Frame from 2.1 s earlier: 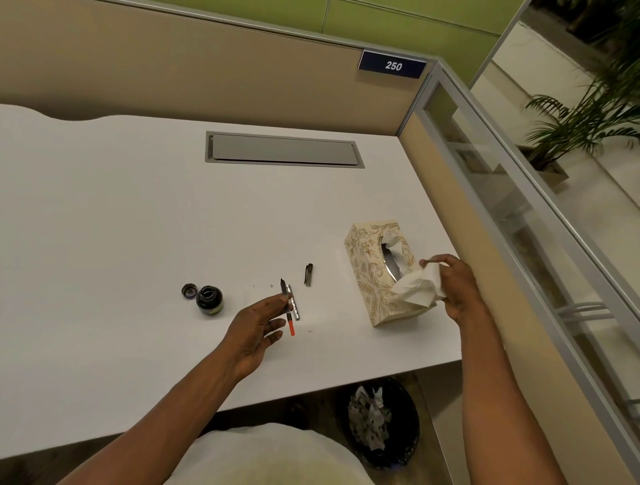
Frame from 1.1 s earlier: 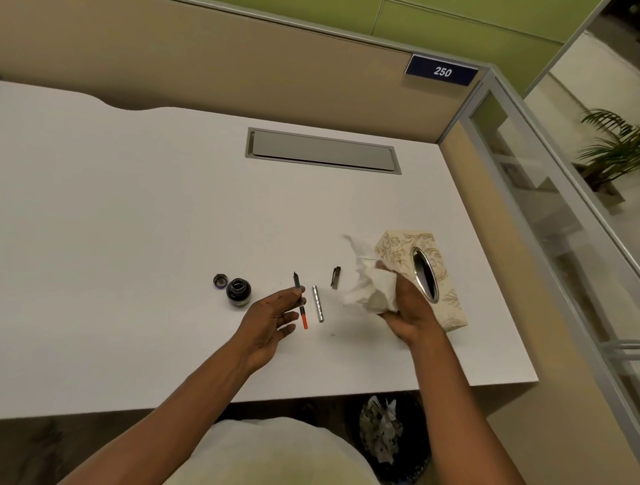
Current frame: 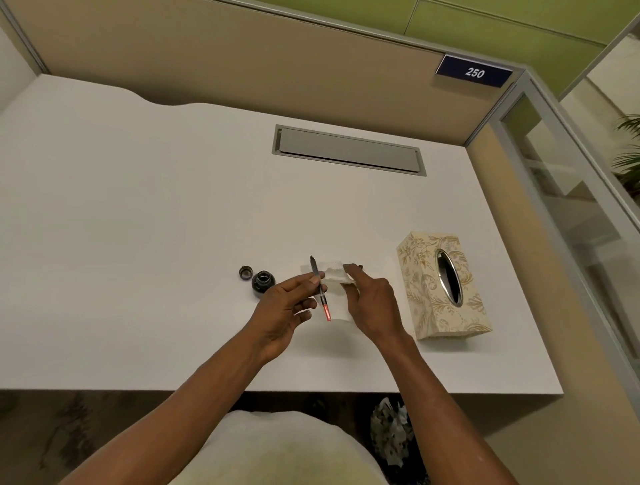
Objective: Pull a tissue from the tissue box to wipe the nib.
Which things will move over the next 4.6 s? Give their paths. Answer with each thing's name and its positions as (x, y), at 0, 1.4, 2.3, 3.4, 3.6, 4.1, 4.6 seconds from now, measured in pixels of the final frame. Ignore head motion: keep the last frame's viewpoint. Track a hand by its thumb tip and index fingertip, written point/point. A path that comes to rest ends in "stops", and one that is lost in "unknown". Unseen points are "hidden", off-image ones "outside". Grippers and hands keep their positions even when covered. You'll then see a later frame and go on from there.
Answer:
white tissue: (336, 290) (316, 291) (332, 270) (324, 270) (318, 269) (321, 271) (339, 265)
pen nib section with red-tipped converter: (320, 287) (310, 296) (308, 301) (305, 298) (305, 298) (309, 296) (308, 291)
left hand: (319, 281)/(326, 277) (311, 290)/(318, 285) (311, 294)/(316, 288) (311, 289)/(315, 282) (309, 289)/(313, 283) (311, 292)/(315, 288) (308, 290)/(311, 285)
right hand: (348, 281)/(342, 268) (342, 274)/(330, 278) (345, 264)/(343, 260) (335, 277)/(335, 261) (331, 274)/(331, 259) (319, 284)/(330, 267) (336, 270)/(342, 258)

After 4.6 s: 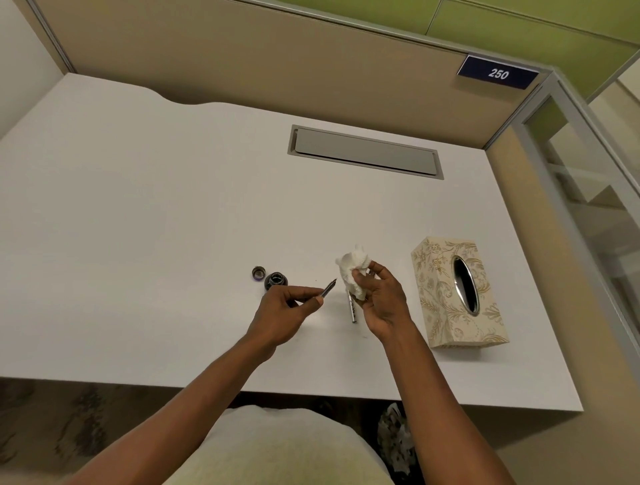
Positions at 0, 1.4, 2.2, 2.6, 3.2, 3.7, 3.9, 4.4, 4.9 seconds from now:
white tissue: (353, 269) (337, 290) (344, 284) (347, 284) (338, 296) (354, 291) (346, 289) (348, 289) (362, 286)
pen nib section with red-tipped converter: (322, 295) (323, 299) (317, 310) (320, 312) (324, 306) (326, 307) (328, 306) (327, 307) (322, 315)
left hand: (322, 294)/(324, 289) (321, 299)/(324, 296) (320, 302)/(324, 299) (323, 303)/(328, 303) (326, 305)/(330, 302) (323, 307)/(328, 306) (327, 308)/(333, 306) (326, 307)/(333, 306) (325, 310)/(330, 310)
right hand: (350, 274)/(356, 262) (339, 287)/(340, 277) (339, 294)/(344, 280) (343, 291)/(349, 282) (337, 291)/(349, 283) (351, 286)/(357, 281) (346, 286)/(350, 281) (339, 294)/(342, 280) (349, 287)/(352, 273)

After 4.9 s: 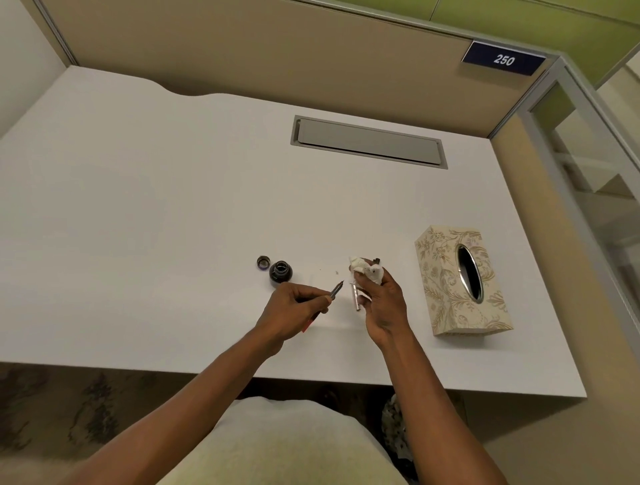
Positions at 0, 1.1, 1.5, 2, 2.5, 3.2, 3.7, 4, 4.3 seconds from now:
white tissue: (366, 273) (341, 286) (349, 287) (351, 296) (355, 307) (354, 331) (459, 426) (467, 447) (446, 426)
pen nib section with red-tipped converter: (326, 302) (329, 300) (328, 298) (318, 305) (323, 310) (334, 321) (366, 330) (385, 334) (395, 339)
left hand: (329, 297)/(334, 297) (324, 299)/(332, 305) (323, 299)/(333, 303) (318, 295)/(328, 298) (325, 300)/(333, 303) (336, 316)/(340, 316) (365, 326)/(370, 324) (383, 331)/(388, 329) (394, 336)/(400, 333)
right hand: (353, 274)/(356, 261) (341, 289)/(348, 277) (349, 284)/(350, 280) (355, 290)/(351, 284) (354, 312)/(356, 298) (355, 338)/(362, 327) (457, 432)/(469, 432) (469, 450)/(474, 453) (482, 454)/(483, 450)

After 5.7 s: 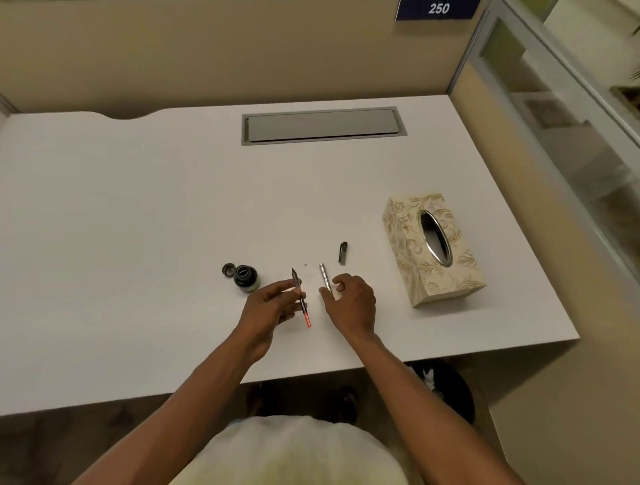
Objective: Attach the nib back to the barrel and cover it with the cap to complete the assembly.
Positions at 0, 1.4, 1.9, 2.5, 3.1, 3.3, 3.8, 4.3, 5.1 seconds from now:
pen nib section with red-tipped converter: (301, 297) (266, 256) (263, 263) (260, 268) (256, 270) (256, 272) (255, 273) (260, 274) (261, 274)
silver pen barrel: (326, 280) (300, 288) (296, 287) (293, 291) (287, 290) stops
left hand: (299, 292)/(301, 283) (265, 256)/(267, 253) (271, 272)/(273, 268) (269, 276)/(273, 274) (265, 279)/(269, 275) (265, 281)/(269, 276) (264, 282)/(268, 277) (267, 284)/(272, 280) (269, 285)/(272, 279)
right hand: (323, 288)/(333, 283) (305, 303)/(306, 298) (304, 301)/(304, 297) (296, 303)/(299, 299) (292, 302)/(293, 303) (294, 299)/(287, 300) (291, 295)/(284, 303) (292, 295)/(283, 305) (283, 300)/(289, 301)

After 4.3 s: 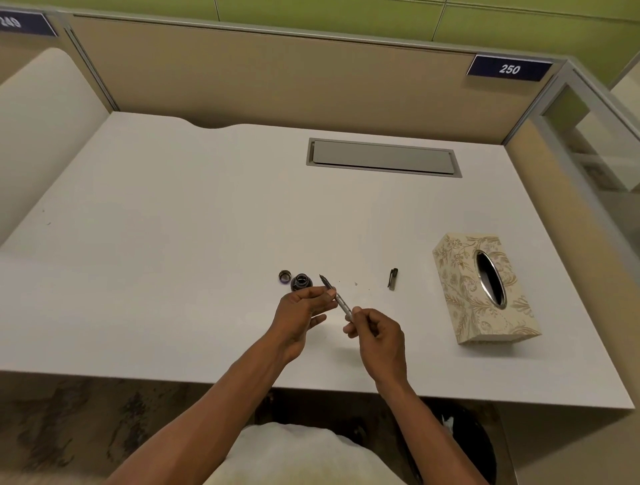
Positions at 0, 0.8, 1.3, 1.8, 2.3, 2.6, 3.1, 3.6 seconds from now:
pen nib section with red-tipped converter: (327, 284) (329, 284) (330, 287) (334, 289) (340, 293) (344, 293) (359, 293) (359, 293)
silver pen barrel: (346, 309) (347, 307) (347, 311) (346, 312) (349, 322) (350, 318) (363, 310) (363, 310)
left hand: (333, 295)/(336, 292) (335, 296)/(338, 291) (337, 300)/(340, 295) (340, 300)/(343, 296) (344, 306)/(347, 302) (347, 304)/(346, 300) (357, 314)/(356, 300) (360, 317)/(360, 302)
right hand: (356, 309)/(346, 317) (346, 313)/(352, 315) (345, 314)/(350, 317) (351, 314)/(344, 319) (347, 320)/(344, 325) (351, 321)/(350, 321) (363, 315)/(364, 317) (361, 316)/(364, 318)

